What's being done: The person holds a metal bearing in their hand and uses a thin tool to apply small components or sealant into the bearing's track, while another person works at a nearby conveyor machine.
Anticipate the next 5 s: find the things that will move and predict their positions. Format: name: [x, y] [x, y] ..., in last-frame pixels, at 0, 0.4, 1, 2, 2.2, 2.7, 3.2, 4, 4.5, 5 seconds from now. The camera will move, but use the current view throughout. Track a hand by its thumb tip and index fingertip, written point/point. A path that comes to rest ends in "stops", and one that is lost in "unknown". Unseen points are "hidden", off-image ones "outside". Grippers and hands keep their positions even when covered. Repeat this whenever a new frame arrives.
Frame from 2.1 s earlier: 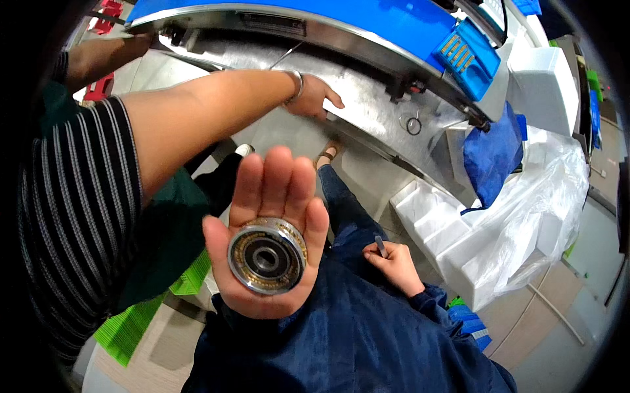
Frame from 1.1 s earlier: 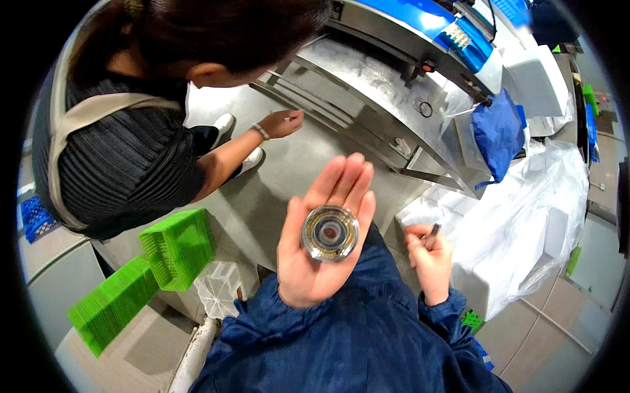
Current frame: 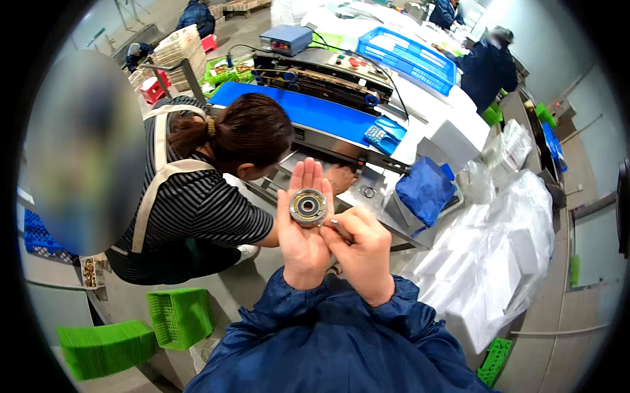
round metal bearing wheel: [308, 207] [326, 185] [355, 159] [340, 142] [344, 139] hidden hidden [381, 134] [390, 137] [399, 136]
metal tweezers: [341, 231] [421, 189] [391, 146] [424, 121] [422, 132] [404, 142] [401, 142] [421, 122] [418, 124] [415, 109]
left hand: [278, 189]/[301, 163] [304, 166]/[325, 146] [331, 151]/[350, 139] [321, 135]/[341, 128] [325, 132]/[346, 126] unknown
right hand: [327, 229]/[331, 217] [399, 188]/[402, 186] [385, 148]/[388, 146] [414, 124]/[409, 127] [429, 124]/[412, 125] [394, 141]/[392, 137] [392, 141]/[390, 137] [412, 123]/[409, 121] [418, 124]/[412, 112] [418, 121]/[417, 115]

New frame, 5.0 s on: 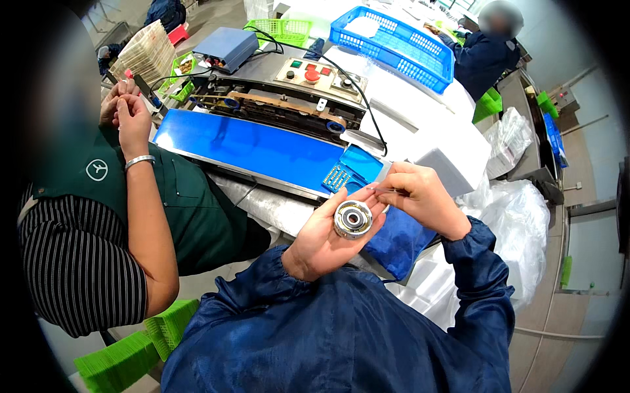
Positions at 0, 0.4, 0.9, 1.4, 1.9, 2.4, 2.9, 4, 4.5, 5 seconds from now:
round metal bearing wheel: [353, 219] [346, 184] [351, 185] [356, 186] [358, 188] [362, 197] [354, 189] [347, 189] [352, 191] [353, 189]
metal tweezers: [382, 177] [400, 230] [392, 222] [395, 222] [402, 217] [410, 211] [463, 237] [398, 271] [400, 271] [406, 277]
left hand: [341, 188]/[377, 186] [325, 159]/[357, 143] unknown
right hand: [383, 197]/[383, 188] [370, 212]/[380, 208] [366, 210]/[378, 208] [368, 209]/[380, 212] [367, 212]/[381, 214] [369, 221]/[394, 189] [439, 231]/[422, 230] [372, 256]/[385, 243] [370, 249]/[384, 236] [372, 255]/[382, 241]

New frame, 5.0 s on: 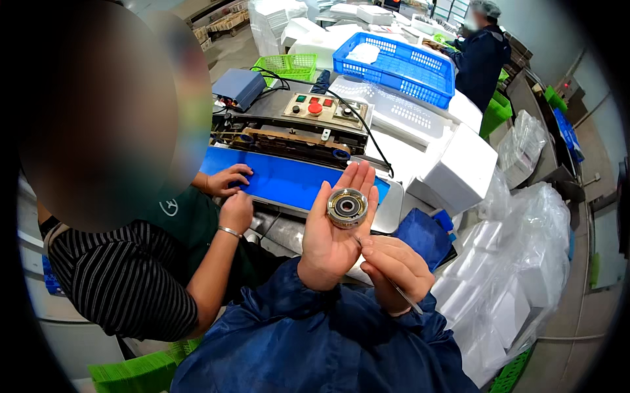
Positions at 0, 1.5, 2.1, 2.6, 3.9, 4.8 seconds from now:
round metal bearing wheel: [348, 207] [350, 211] [349, 210] [349, 211] [297, 241] hidden
metal tweezers: [393, 282] [356, 212] [369, 222] [378, 225] hidden [396, 216]
right hand: [359, 262]/[367, 249] [339, 221]/[355, 180] [348, 235]/[360, 187] [355, 232]/[363, 187] [400, 240]/[389, 245] [398, 217]/[389, 215]

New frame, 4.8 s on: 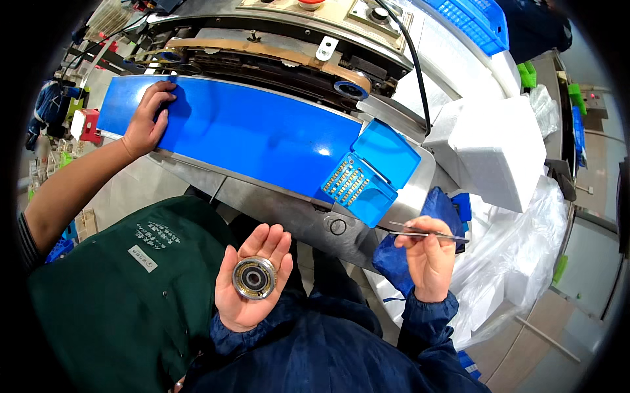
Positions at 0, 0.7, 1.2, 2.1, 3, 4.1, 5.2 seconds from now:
round metal bearing wheel: hidden hidden hidden hidden [272, 275] [322, 308] [353, 282]
metal tweezers: [429, 234] [404, 209] [406, 211] [397, 219] [408, 223] [459, 327] [487, 369]
tiny brass piece: hidden hidden hidden hidden [359, 204] [358, 278] [448, 361]
right hand: [432, 238]/[417, 225] [381, 197]/[382, 189] [385, 203]/[384, 194] [375, 212]/[376, 201] [390, 214]/[387, 207] [425, 317]/[430, 311] [452, 359]/[462, 363]

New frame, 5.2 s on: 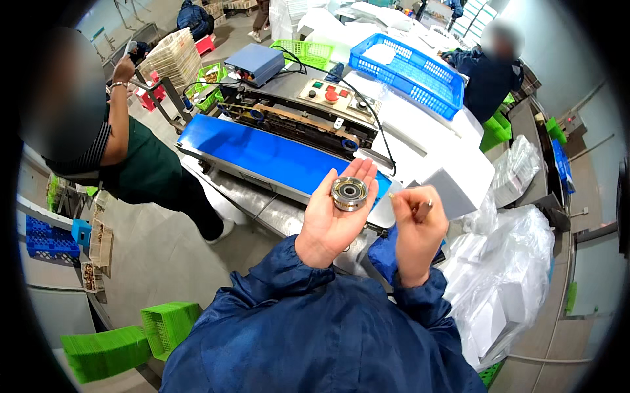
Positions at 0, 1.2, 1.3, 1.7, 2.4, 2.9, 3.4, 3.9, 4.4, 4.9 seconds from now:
round metal bearing wheel: [349, 193] [363, 191] [364, 192] [364, 192] [363, 193] [364, 198] stops
metal tweezers: [424, 210] [403, 223] [404, 222] [401, 220] [412, 212] [411, 212] [412, 210] [420, 207] [400, 202] [394, 210]
tiny brass piece: [392, 196] [375, 208] [376, 209] hidden hidden hidden hidden hidden hidden hidden
left hand: [334, 171]/[360, 159] [334, 166]/[365, 152] [334, 167]/[366, 153] [336, 167]/[367, 152] [342, 167]/[375, 154] [343, 170]/[377, 158] unknown
right hand: [394, 196]/[400, 197] [379, 211]/[385, 218] [379, 211]/[384, 218] [374, 212]/[385, 219] [373, 216]/[385, 208] [373, 215]/[385, 211] [375, 216]/[387, 204] [381, 217]/[387, 191] [371, 214]/[378, 187] [369, 222]/[377, 182]

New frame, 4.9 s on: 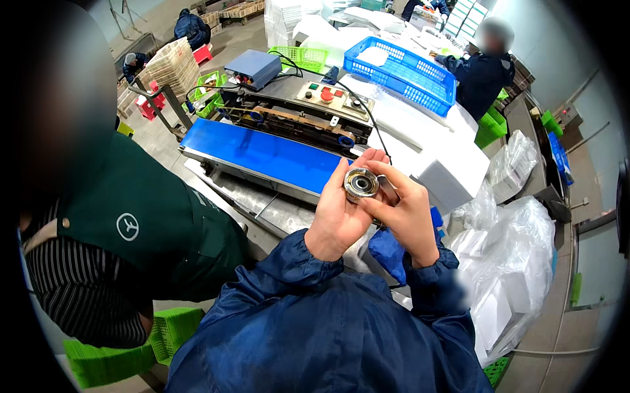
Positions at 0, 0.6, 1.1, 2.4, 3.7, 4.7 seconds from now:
round metal bearing wheel: [361, 185] [363, 186] [368, 182] [373, 159] [354, 164] [349, 166]
metal tweezers: [389, 191] [391, 180] [391, 172] [395, 145] [371, 166] [376, 169]
left hand: [341, 159]/[375, 150] [346, 159]/[379, 165] [346, 152]/[380, 158] [347, 153]/[365, 128] [315, 143]/[346, 118] [315, 144]/[342, 117]
right hand: [365, 203]/[371, 165] [376, 206]/[366, 161] [375, 201]/[360, 159] [378, 171]/[371, 123] [353, 179]/[355, 120] [355, 189]/[350, 113]

